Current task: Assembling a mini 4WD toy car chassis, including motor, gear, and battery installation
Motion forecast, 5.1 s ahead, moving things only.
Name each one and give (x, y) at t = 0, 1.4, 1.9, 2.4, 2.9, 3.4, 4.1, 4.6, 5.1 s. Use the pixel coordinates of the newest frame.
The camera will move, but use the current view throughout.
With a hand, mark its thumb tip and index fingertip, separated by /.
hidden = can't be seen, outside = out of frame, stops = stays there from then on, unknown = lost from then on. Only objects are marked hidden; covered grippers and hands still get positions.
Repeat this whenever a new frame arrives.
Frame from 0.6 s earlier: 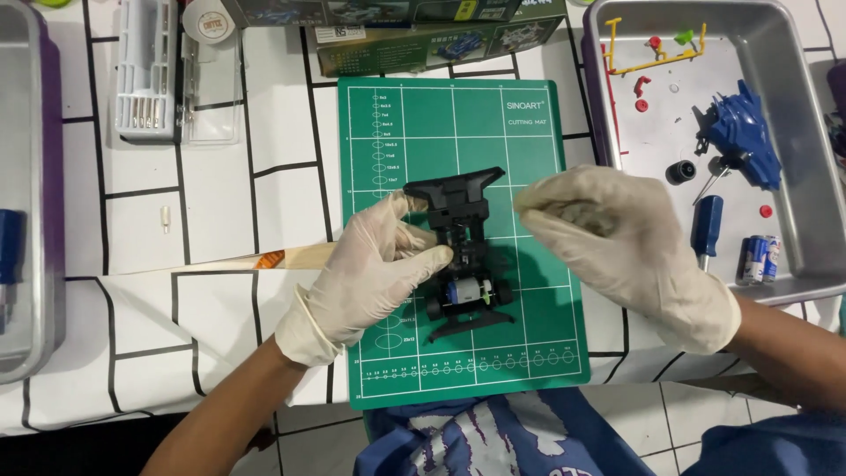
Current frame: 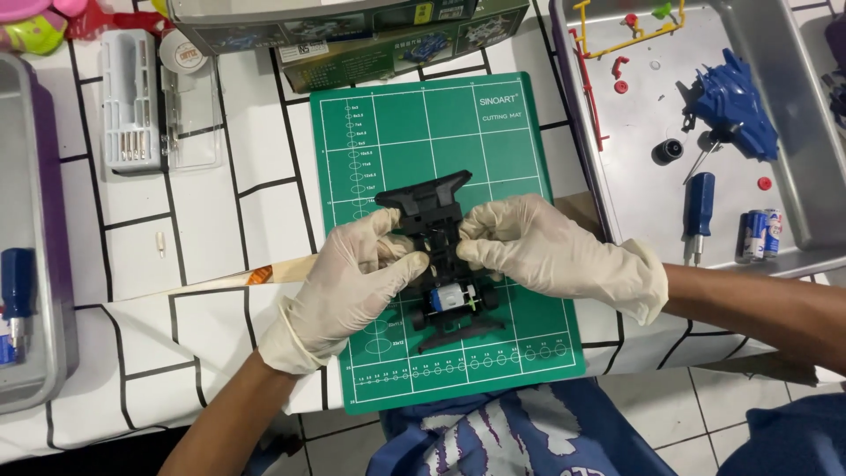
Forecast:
black toy car chassis with motor: (442, 258) (403, 261) (406, 261) (428, 270) (402, 229) (427, 258) (455, 289) (449, 291) (490, 294)
black wheel with metal axle: (707, 141) (719, 129) (750, 110) (827, 201) outside (631, 302) (560, 284) (559, 283) (545, 277)
black wheel: (668, 151) (668, 151) (668, 151) (668, 151) hidden hidden (397, 223) (396, 227) (410, 276)
left hand: (426, 259)/(370, 288) (428, 240)/(415, 229) (438, 242)/(423, 217) (509, 230)/(446, 246) (660, 127)/(665, 131) (463, 227)/(392, 223) (474, 267)/(414, 226) (473, 269)/(402, 229) (514, 295)/(425, 283)
right hand: (457, 247)/(467, 256) (734, 143)/(746, 133) (755, 126)/(756, 105) (832, 219)/outside outside (618, 320)/(658, 288) (552, 290)/(560, 262) (556, 288)/(568, 262) (538, 292)/(566, 275)

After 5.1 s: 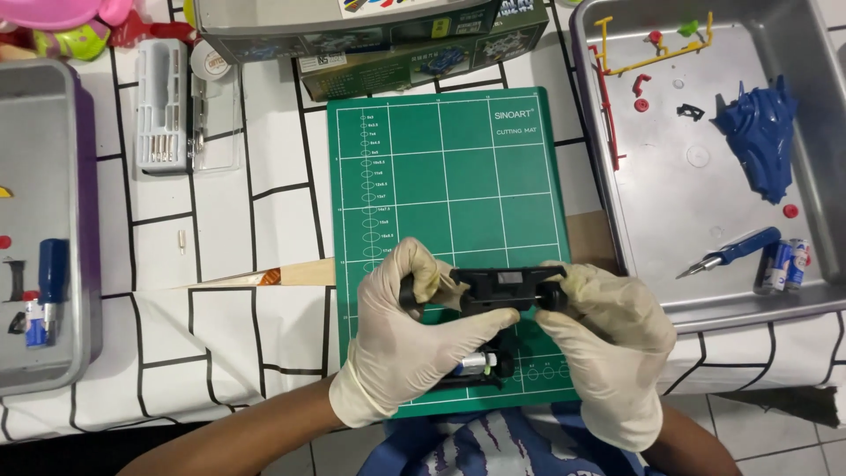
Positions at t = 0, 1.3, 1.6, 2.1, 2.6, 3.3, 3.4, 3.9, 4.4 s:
black toy car chassis with motor: (492, 311) (522, 310) (549, 293) (538, 294) (530, 299) (510, 268) (484, 268) (440, 268) (441, 285)
black wheel with metal axle: (550, 296) (575, 285) (610, 262) (598, 263) (588, 271) (558, 245) hidden hidden hidden
black wheel: (410, 291) hidden (450, 277) (501, 297) (493, 295) (481, 294) hidden hidden hidden
left hand: (511, 316)/(422, 299) (480, 306)/(511, 241) (438, 257)/(453, 277) (491, 308)/(493, 266) (486, 308)/(475, 278) (486, 302)/(473, 243) (476, 306)/(475, 260) (429, 304)/(453, 291) (438, 329)/(456, 311)
right hand: (540, 313)/(569, 297) (550, 303)/(587, 259) (577, 287)/(622, 247) (569, 291)/(611, 245) (562, 282)/(598, 256) (487, 358)/(558, 212) (458, 343)/(515, 201) (432, 327)/(438, 216) (437, 344)/(435, 228)

